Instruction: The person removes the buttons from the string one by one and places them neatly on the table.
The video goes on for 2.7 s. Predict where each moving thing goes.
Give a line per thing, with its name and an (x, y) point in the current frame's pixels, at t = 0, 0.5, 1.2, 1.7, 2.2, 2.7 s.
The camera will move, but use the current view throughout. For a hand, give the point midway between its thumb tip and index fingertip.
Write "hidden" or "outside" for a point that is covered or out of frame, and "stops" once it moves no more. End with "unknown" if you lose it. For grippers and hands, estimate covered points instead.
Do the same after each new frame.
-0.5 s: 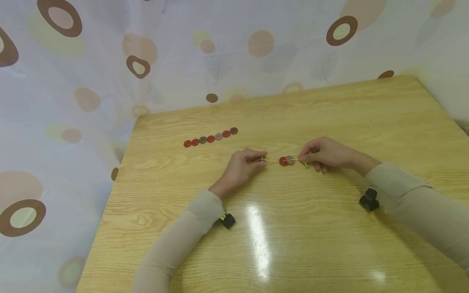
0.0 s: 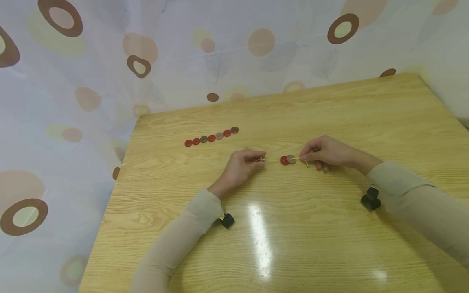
light taupe button: (261, 159) (259, 160) (257, 160) (254, 160) (251, 160) (249, 160)
left hand: (270, 159) (268, 159) (266, 160) (263, 159) (261, 159) (259, 159)

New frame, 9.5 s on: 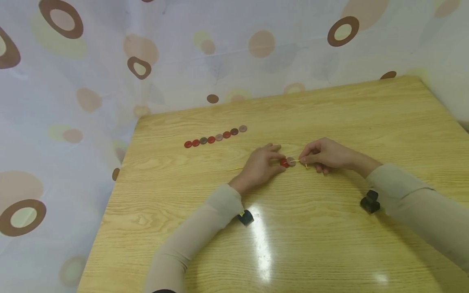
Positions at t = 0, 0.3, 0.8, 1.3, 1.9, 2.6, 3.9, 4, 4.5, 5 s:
yellow string: hidden (297, 161) (297, 161) (298, 160) (296, 160) (297, 161) (298, 161) (297, 161) (285, 160) (283, 160)
red button: hidden (286, 162) (287, 164) (287, 157) (287, 159) (286, 161) (286, 159) (283, 158) (277, 157) (273, 157)

